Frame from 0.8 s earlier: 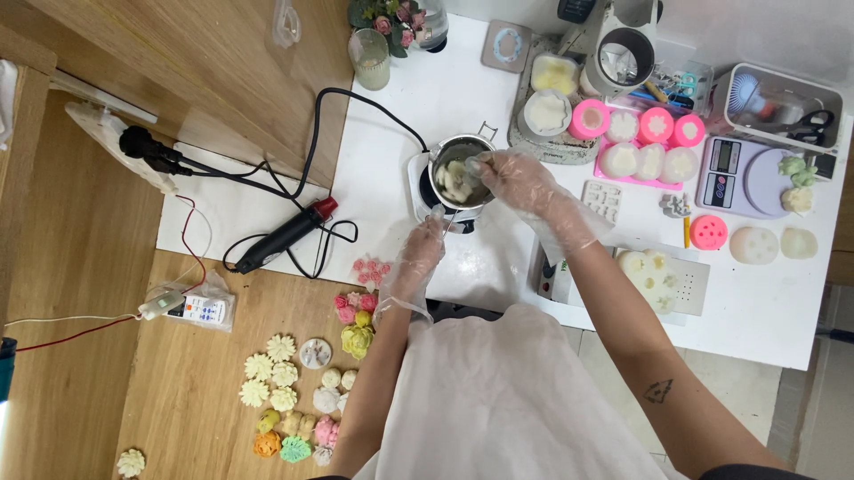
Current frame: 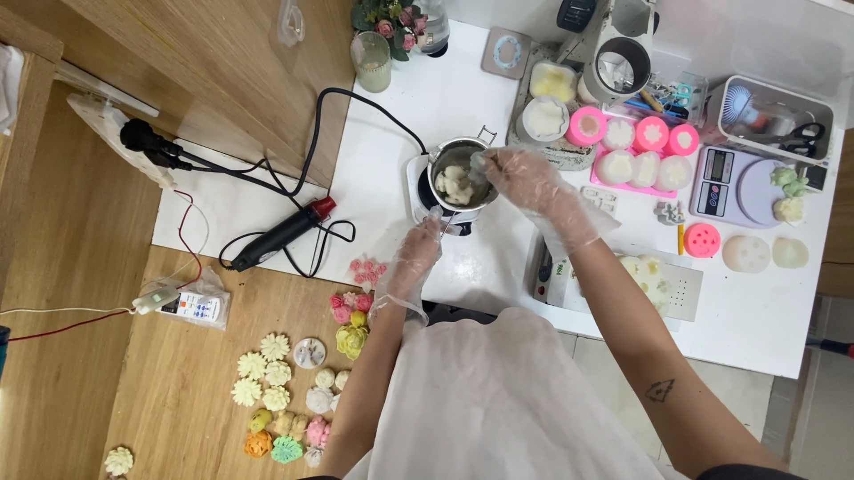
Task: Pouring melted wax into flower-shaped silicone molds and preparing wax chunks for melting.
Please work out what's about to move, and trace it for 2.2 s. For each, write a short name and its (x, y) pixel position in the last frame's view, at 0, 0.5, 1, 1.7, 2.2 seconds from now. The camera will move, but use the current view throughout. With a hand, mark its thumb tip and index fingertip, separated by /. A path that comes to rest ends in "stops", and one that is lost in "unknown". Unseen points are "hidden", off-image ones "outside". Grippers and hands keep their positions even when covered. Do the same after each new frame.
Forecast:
metal stirring spoon: (476, 171) (486, 162) (496, 170) (483, 165) (468, 171)
right hand: (482, 160)/(486, 160) (496, 148)/(501, 153) (511, 143)/(500, 160) (494, 143)/(493, 159) (469, 160)/(475, 163)

